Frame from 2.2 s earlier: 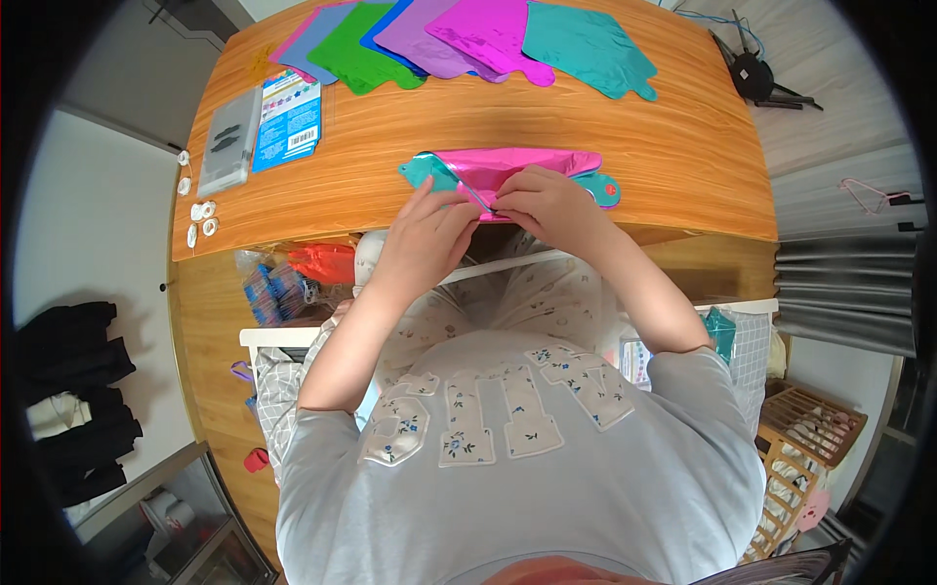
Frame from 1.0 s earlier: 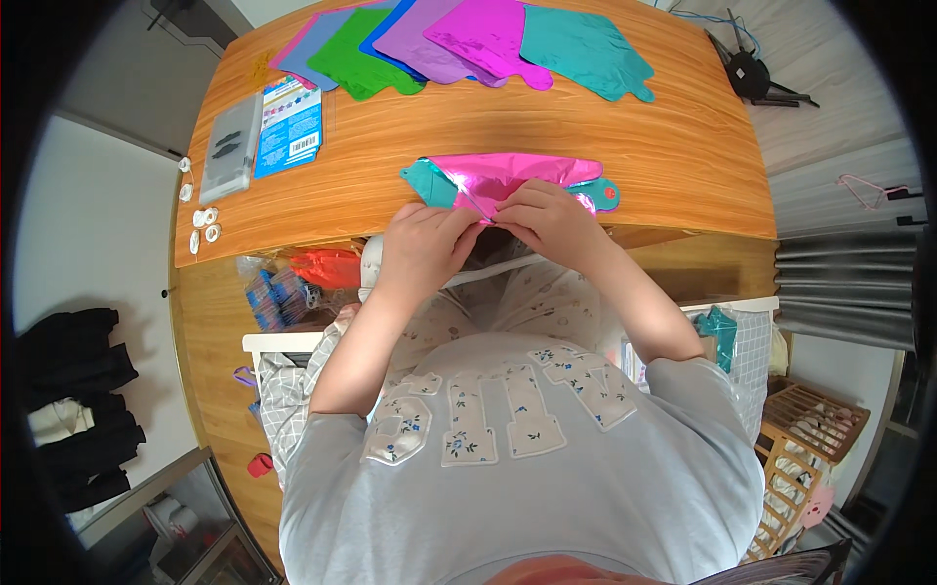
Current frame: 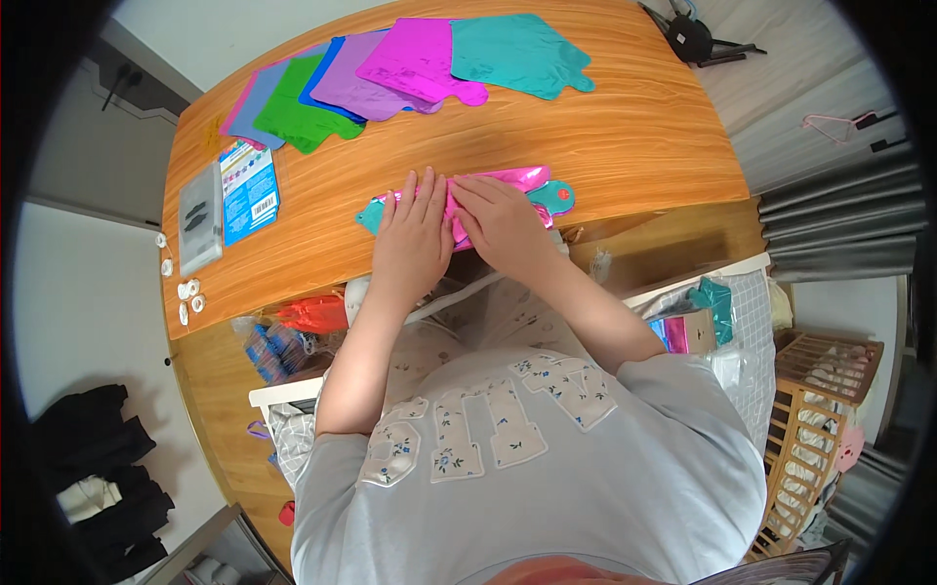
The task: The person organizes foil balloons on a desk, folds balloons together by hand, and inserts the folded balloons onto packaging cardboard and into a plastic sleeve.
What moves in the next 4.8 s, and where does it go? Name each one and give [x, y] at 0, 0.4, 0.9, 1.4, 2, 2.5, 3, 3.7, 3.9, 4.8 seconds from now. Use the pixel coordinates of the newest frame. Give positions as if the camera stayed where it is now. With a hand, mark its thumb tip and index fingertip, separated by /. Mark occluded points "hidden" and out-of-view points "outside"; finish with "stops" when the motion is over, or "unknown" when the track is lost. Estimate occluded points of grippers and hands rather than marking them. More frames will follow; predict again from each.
pink and teal foil balloon bundle: [457, 208] [480, 206] [473, 195] [477, 245] [469, 267] [470, 270] [462, 269] [453, 244] [437, 273] [432, 272]
left hand: [445, 221]/[439, 178] [449, 219]/[441, 176] [450, 220]/[433, 175] [433, 294]/[433, 257] [436, 283]/[457, 261] [433, 288]/[443, 274] [430, 287]/[435, 277] [425, 281]/[425, 266] [404, 268]/[431, 260] [386, 265]/[425, 249]
right hand: [461, 210]/[455, 194] [525, 184]/[521, 164] [490, 243]/[478, 214] [514, 256]/[503, 250] [507, 271]/[490, 268] [507, 278]/[490, 271] [500, 279]/[485, 269] [482, 265]/[474, 269] [470, 288]/[463, 285] [479, 287]/[484, 276]

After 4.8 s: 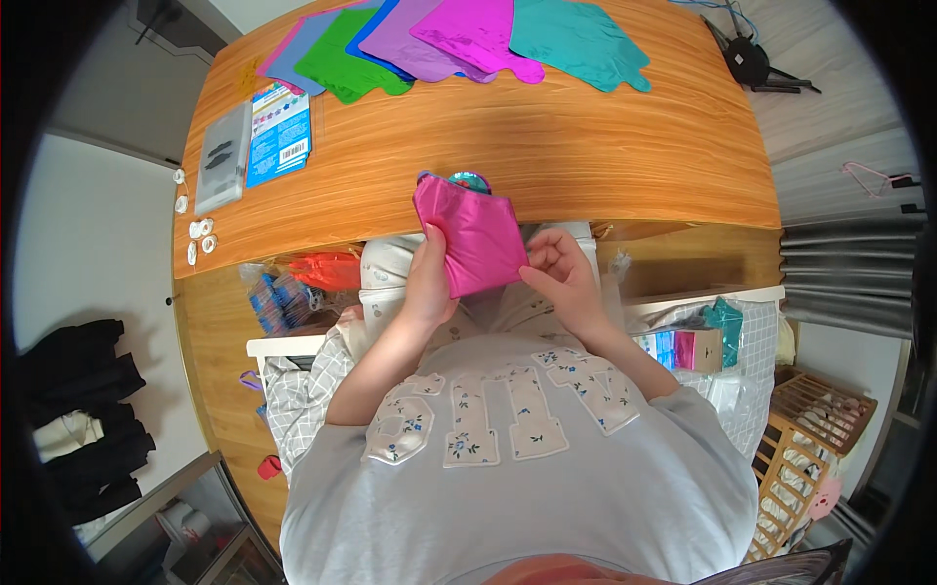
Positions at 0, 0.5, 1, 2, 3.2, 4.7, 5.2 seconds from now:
pink and teal foil balloon bundle: [476, 238] [472, 257] [485, 241] [519, 254] [435, 228] [456, 256] [458, 285]
left hand: [428, 223]/[470, 212] [423, 236]/[456, 224] [451, 250]/[469, 251] [467, 252]/[480, 227] [391, 233]/[352, 219] [402, 262]/[408, 238] [394, 266]/[399, 242]
right hand: [525, 262]/[532, 251] [514, 228]/[509, 233] [529, 217]/[524, 216] [545, 216]/[526, 178] [493, 242]/[494, 221] [505, 231]/[501, 208] [508, 240]/[506, 222]

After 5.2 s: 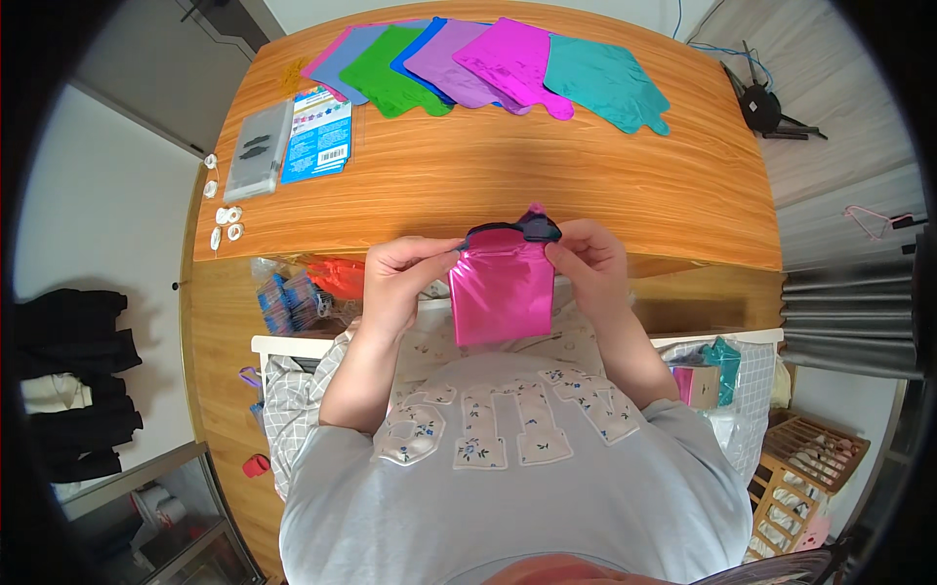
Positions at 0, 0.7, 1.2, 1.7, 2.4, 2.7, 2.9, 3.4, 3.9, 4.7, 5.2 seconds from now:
pink and teal foil balloon bundle: [502, 285] [501, 288] [500, 269] [522, 203] [515, 186] [533, 188] [547, 186] [543, 193] [499, 217] [451, 245] [431, 285]
left hand: [447, 262]/[454, 242] [453, 261]/[460, 242] [456, 257]/[462, 242] [465, 236]/[483, 212] [468, 222]/[486, 200] [539, 201]/[550, 165] [543, 197]/[556, 160] [548, 207]/[558, 163] [459, 240]/[465, 226] [450, 283]/[454, 281] [418, 320]/[420, 309]
right hand: [548, 252]/[548, 236] [550, 269]/[544, 260] [551, 258]/[542, 243] [572, 238]/[556, 224] [555, 235]/[539, 217] [558, 235]/[543, 216] [562, 240]/[546, 218] [545, 263]/[550, 226] [530, 276]/[525, 251] [478, 249]/[471, 211] [436, 306]/[420, 281]

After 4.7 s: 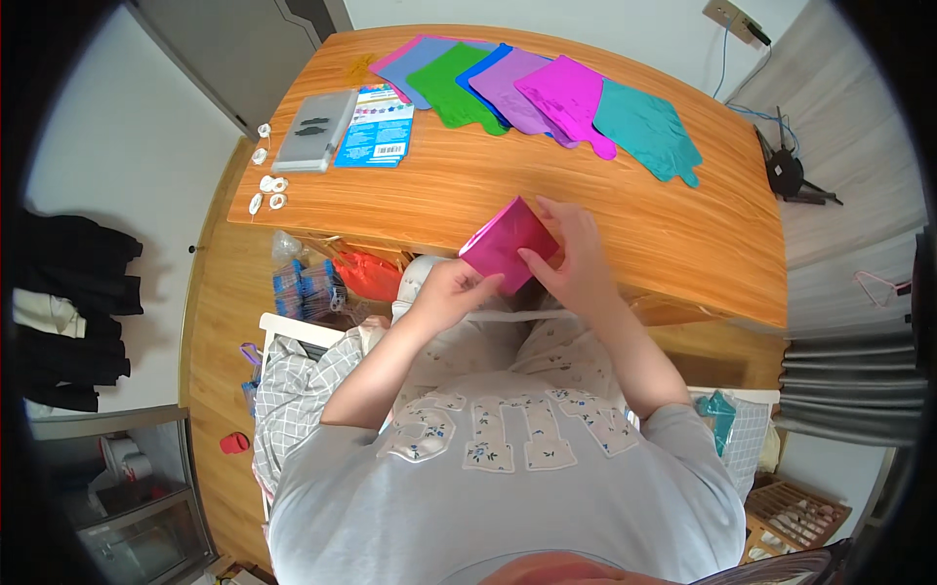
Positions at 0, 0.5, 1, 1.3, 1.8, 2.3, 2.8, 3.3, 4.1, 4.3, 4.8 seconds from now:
pink and teal foil balloon bundle: [508, 246] [487, 275] [550, 170] [573, 163] [591, 150] [624, 152] [613, 163] [621, 166] [596, 122] [606, 126] [606, 120]
blue and brown packaging card: [376, 127] [376, 127] [383, 136] [386, 142] [365, 142] [531, 153] [543, 156] [541, 163] [532, 123] stops
left hand: [499, 280]/[502, 280] [466, 306]/[469, 297] [383, 172]/[373, 145] [381, 178]/[378, 159] [389, 152]/[387, 145] [583, 133]/[590, 121] [597, 165]/[592, 133] [599, 170]/[598, 154] [581, 139]/[579, 126] [586, 139]/[585, 129] [575, 133]/[586, 131]
right hand: [532, 254]/[533, 219] [491, 291]/[478, 269] [551, 183]/[543, 157] [576, 166]/[570, 145] [596, 148]/[589, 134] [627, 149]/[617, 138] [613, 163]/[607, 153] [628, 151]/[621, 142] [635, 138]/[631, 123] [611, 159]/[596, 147] [619, 159]/[603, 151]

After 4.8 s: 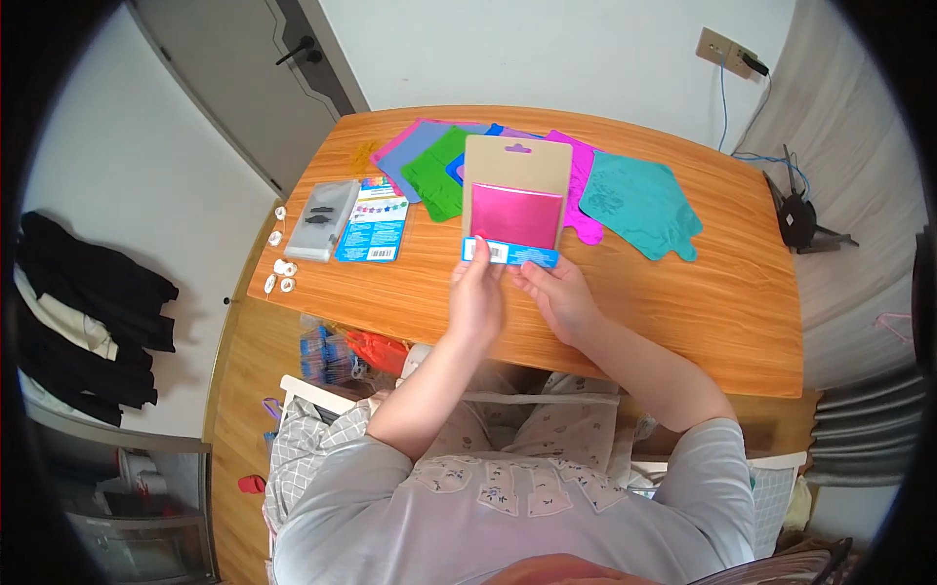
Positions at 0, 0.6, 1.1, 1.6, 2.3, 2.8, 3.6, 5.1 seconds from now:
pink and teal foil balloon bundle: [514, 219] [518, 215] [509, 223] [514, 233] [530, 205] [535, 218] [549, 240] [430, 322]
blue and brown packaging card: [514, 200] [509, 205] [498, 209] [508, 201] [519, 194] [524, 210] [547, 231] [442, 324]
small white ribbon coil: [287, 284] [288, 286] [387, 239] hidden hidden hidden hidden hidden
clear plastic sleeve: [322, 219] [322, 219] [322, 219] [322, 219] [322, 219] [333, 217] [490, 292] [547, 306]
left hand: [477, 240]/[494, 234] [285, 281]/[265, 276] [372, 231]/[373, 225] [523, 208]/[527, 213] [429, 176]/[438, 157] [322, 247]/[310, 241] [488, 342]/[491, 324] [422, 314]/[422, 302]
right hand: [529, 258]/[517, 250] [533, 247]/[525, 240] [534, 243]/[530, 230] [541, 245]/[530, 238] [555, 228]/[548, 222] [553, 245]/[547, 236] [548, 276]/[539, 242] [493, 314]/[492, 300]

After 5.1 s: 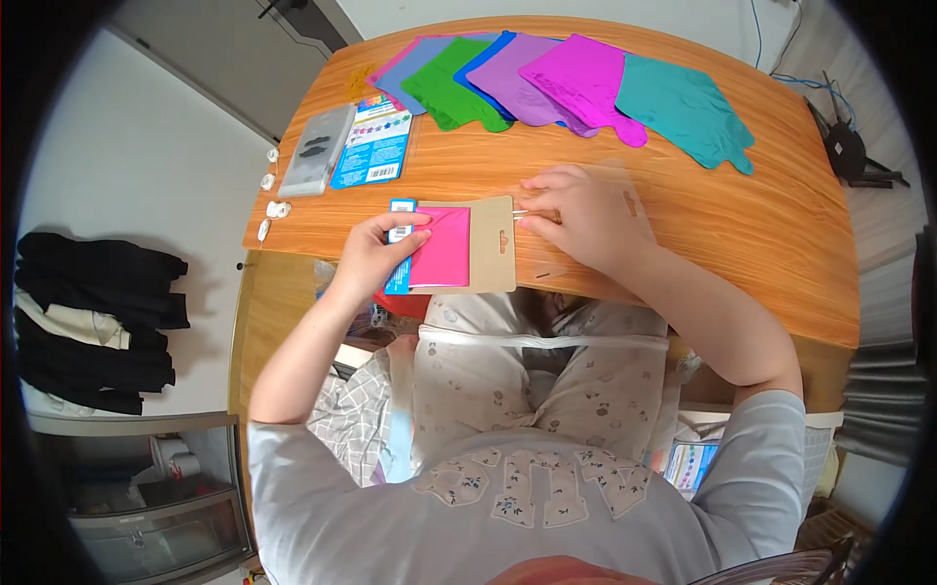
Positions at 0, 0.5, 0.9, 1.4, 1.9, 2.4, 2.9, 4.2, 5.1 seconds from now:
pink and teal foil balloon bundle: [439, 246] [454, 232] [498, 213] [497, 224] [482, 229] [487, 223] [530, 214] [566, 199] [550, 280]
blue and brown packaging card: [457, 246] [470, 234] [510, 213] [524, 219] [511, 221] [515, 213] [555, 207] [577, 196] [551, 270]
clear plastic sleeve: [589, 227] [592, 225] [596, 211] [589, 208] [565, 214] [569, 209] [577, 204] [584, 197] [553, 271]
left hand: [426, 235]/[426, 218] [442, 220]/[442, 207] [485, 201]/[484, 187] [496, 235]/[501, 178] [486, 258]/[490, 191] [489, 253]/[496, 184] [524, 244]/[532, 161] [533, 236]/[529, 160] [514, 300]/[531, 310]
right hand: [529, 223]/[525, 205] [530, 217]/[524, 199] [522, 229]/[517, 181] [514, 251]/[508, 188] [536, 238]/[525, 183] [546, 223]/[531, 186] [549, 244]/[536, 174] [563, 232]/[547, 171] [561, 297]/[523, 244]

